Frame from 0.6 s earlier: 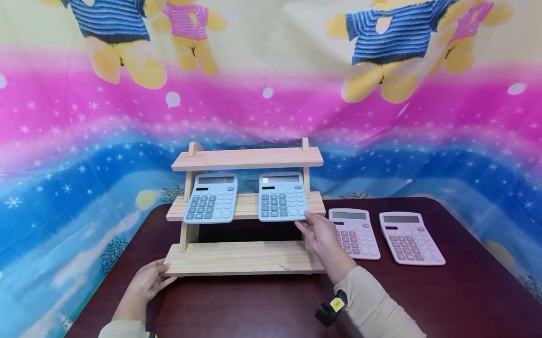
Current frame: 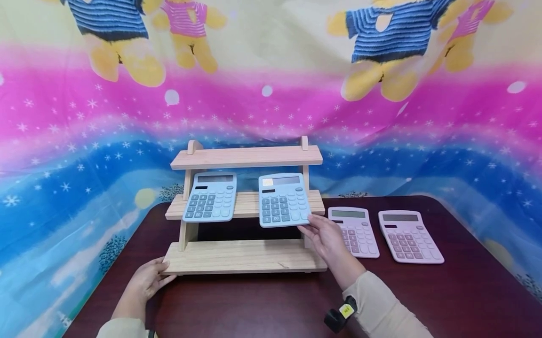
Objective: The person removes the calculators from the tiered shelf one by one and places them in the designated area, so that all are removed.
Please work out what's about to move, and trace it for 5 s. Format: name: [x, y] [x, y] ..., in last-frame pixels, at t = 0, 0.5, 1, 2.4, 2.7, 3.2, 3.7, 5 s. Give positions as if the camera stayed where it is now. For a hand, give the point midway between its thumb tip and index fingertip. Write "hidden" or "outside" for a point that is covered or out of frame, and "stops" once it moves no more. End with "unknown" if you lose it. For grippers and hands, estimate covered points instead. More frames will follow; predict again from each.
light blue calculator: [284, 199] [289, 205] [300, 209] [330, 226] [339, 236] [354, 251] [361, 266] hidden
right hand: [310, 215] [317, 224] [331, 231] [369, 253] [377, 263] [391, 281] [395, 292] unknown

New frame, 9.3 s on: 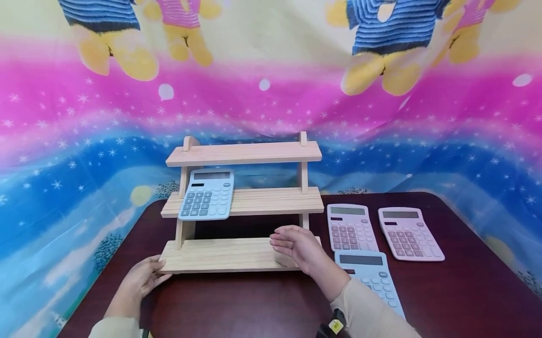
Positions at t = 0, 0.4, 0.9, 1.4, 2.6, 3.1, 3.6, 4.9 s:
light blue calculator: [207, 194] [207, 194] [207, 194] [207, 194] [208, 195] [213, 198] [218, 199] [239, 202]
right hand: [280, 232] [268, 220] [258, 208] [243, 208] [229, 211] [230, 215] [237, 214] [266, 217]

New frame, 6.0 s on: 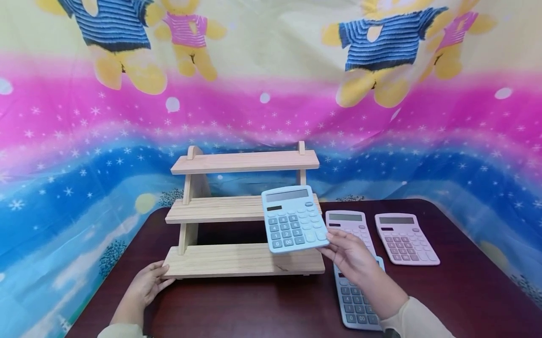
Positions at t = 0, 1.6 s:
light blue calculator: [294, 218] [366, 246]
right hand: [325, 231] [403, 267]

